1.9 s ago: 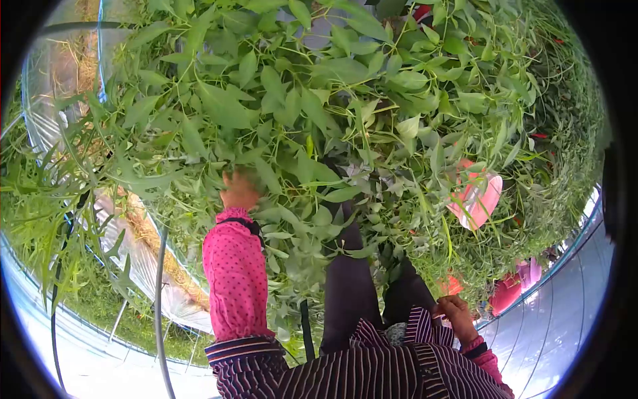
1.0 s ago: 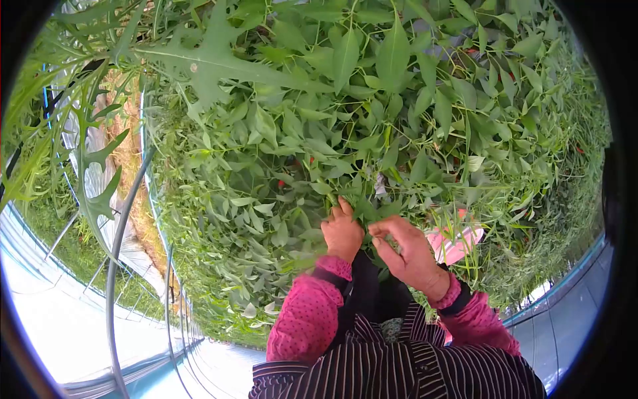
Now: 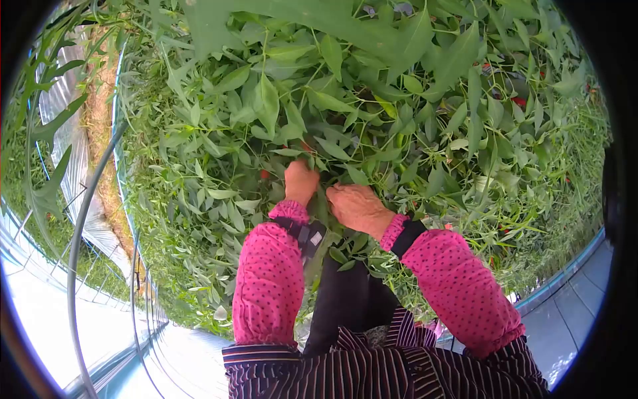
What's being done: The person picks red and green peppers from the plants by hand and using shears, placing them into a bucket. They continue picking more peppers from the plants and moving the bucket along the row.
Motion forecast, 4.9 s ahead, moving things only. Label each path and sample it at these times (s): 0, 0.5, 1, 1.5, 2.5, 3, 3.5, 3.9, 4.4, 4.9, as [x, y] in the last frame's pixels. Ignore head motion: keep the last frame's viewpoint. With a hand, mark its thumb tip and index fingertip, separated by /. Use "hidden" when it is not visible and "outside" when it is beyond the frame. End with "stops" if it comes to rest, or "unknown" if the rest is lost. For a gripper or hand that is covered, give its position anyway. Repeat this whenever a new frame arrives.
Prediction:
bunch of red chili peppers: [307, 149] [280, 183] [264, 236] [246, 169] [268, 203] [338, 151] [343, 150] [342, 152] [335, 152] [399, 203]
left hand: [317, 167]/[308, 165] [303, 176]/[308, 179] [282, 202]/[281, 201] [266, 173]/[270, 176] [283, 211]/[276, 207] [258, 147]/[263, 143] [292, 162]/[286, 150] [302, 163]/[296, 155] [275, 178]/[278, 179] [381, 231]/[367, 217]
right hand: [333, 202]/[338, 199] [332, 195]/[333, 187] [333, 199]/[333, 191] [332, 200]/[329, 192] [292, 255]/[282, 188] [334, 169]/[338, 168] [336, 168]/[340, 171] [335, 172]/[336, 171] [326, 174]/[333, 171] [382, 238]/[373, 204]

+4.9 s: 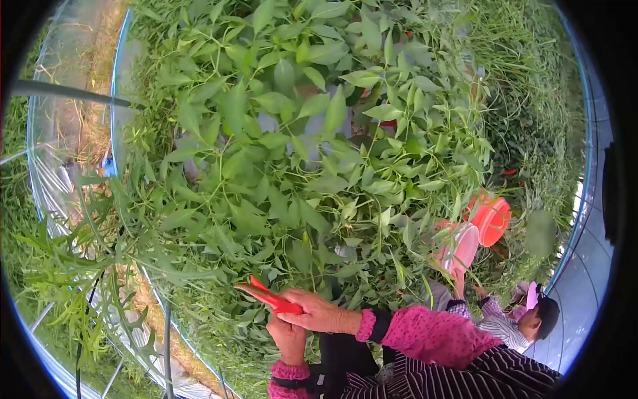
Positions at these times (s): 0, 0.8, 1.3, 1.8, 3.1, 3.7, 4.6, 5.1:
bunch of red chili peppers: [273, 299] [455, 299] hidden hidden hidden hidden hidden hidden
left hand: [297, 309]/[290, 305] [375, 299]/[372, 295] [378, 318]/[376, 315] [355, 325]/[354, 324] [329, 246]/[333, 238] [290, 199]/[289, 186] [247, 297]/[241, 287] unknown
right hand: [281, 317]/[278, 301] [454, 307]/[448, 303] [477, 281]/[468, 280] [447, 265]/[442, 265] [382, 249]/[381, 241] [415, 277]/[416, 268] [425, 273]/[425, 268] [445, 241]/[441, 240]

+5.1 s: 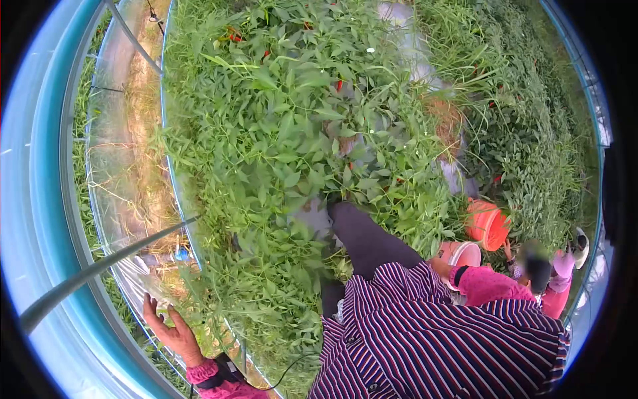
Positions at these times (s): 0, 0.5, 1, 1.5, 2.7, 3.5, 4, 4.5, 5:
bunch of red and orange chili peppers: hidden hidden hidden hidden [407, 173] [390, 180] [422, 149] [388, 186] [389, 185]
left hand: [170, 310]/[148, 297] [111, 267]/[94, 260] [122, 251]/[111, 250] [303, 175]/[301, 177] [391, 188]/[391, 186] [383, 214]/[386, 199] stops
right hand: [426, 266]/[424, 266] [424, 228]/[427, 231] [403, 185]/[403, 190] [394, 187]/[395, 184] [380, 204]/[381, 201] [397, 189]/[398, 186] [413, 155]/[416, 163] [388, 201]/[388, 199] [390, 198]/[390, 197]

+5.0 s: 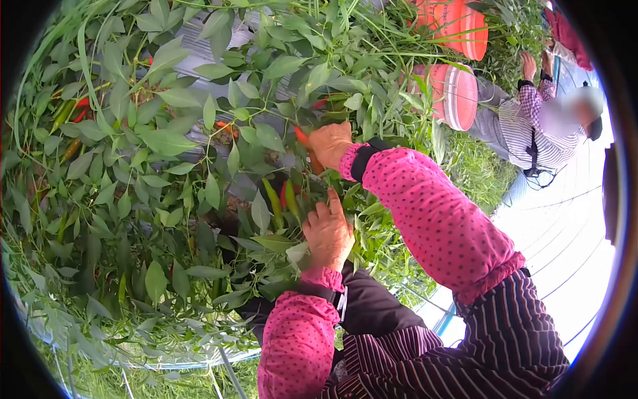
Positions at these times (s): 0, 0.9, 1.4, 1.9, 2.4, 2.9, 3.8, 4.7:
bunch of red and orange chili peppers: [303, 138] [321, 116] [319, 127] [332, 129] [356, 148] [509, 129] hidden hidden
left hand: [342, 221]/[329, 189] [346, 218]/[330, 185] [346, 218]/[328, 185] [346, 218]/[331, 185] [346, 216]/[332, 187] [351, 204]/[342, 181] [352, 224]/[334, 191] [326, 180]/[320, 179]
right hand: [324, 156]/[321, 148] [328, 135]/[336, 127] [328, 148]/[331, 139] [335, 146]/[340, 144] [362, 164]/[363, 156] [505, 139]/[502, 133] [487, 202]/[486, 204] [478, 132]/[462, 139]

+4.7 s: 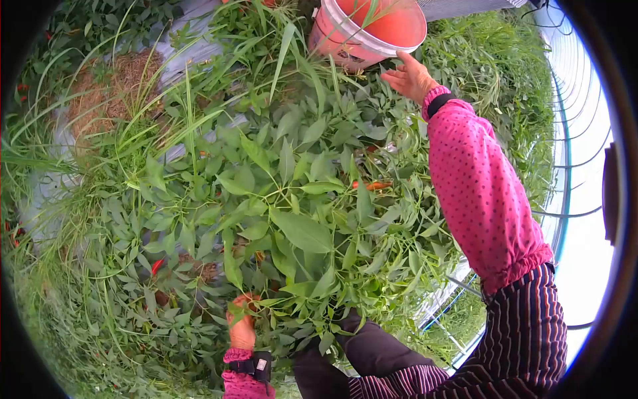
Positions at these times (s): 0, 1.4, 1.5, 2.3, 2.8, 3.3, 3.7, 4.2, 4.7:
pink bucket with white rim: [367, 28] [268, 45] [223, 62] [137, 167] [113, 196] stops
bunch of red chili peppers: hidden hidden hidden [263, 229] [277, 236] [290, 213] [344, 280] [282, 205] [313, 207]
left hand: [243, 304]/[247, 298] [249, 236]/[229, 199] [265, 262]/[239, 220] [297, 283]/[262, 249] [303, 287]/[266, 249] [299, 289]/[292, 270] [300, 285]/[296, 268] [302, 292]/[293, 273] [303, 295]/[294, 278]
right hand: [397, 47]/[399, 67] [316, 71]/[314, 69] [291, 63]/[286, 68] [151, 141]/[159, 139] [257, 242]/[246, 238] [293, 274]/[286, 274] [296, 328]/[291, 320] [288, 255]/[283, 253] [304, 271]/[297, 268]

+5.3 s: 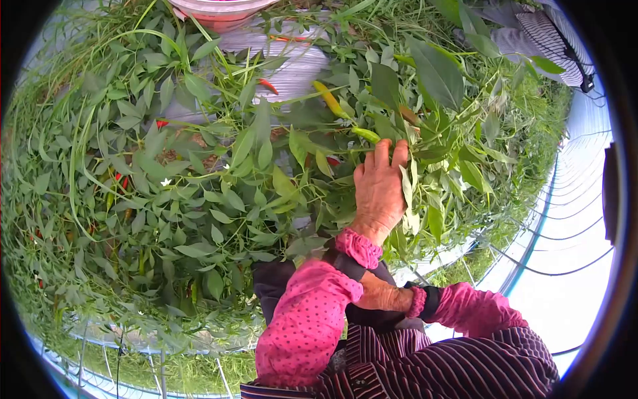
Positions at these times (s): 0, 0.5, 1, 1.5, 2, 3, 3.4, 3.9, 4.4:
left hand: [405, 176]/[401, 143] [405, 170]/[395, 137] [413, 175]/[389, 131] [413, 181]/[396, 138] [411, 180]/[397, 136] [428, 170]/[410, 129] [424, 160]/[407, 117] [418, 164]/[406, 122] [425, 175]/[405, 132]
right hand: [349, 297]/[340, 287] [380, 250]/[369, 237] [392, 224]/[380, 204] [402, 192]/[390, 169] [405, 143]/[388, 119] [398, 149]/[395, 115] [377, 136]/[387, 105] [386, 140]/[398, 113] [415, 149]/[408, 117]

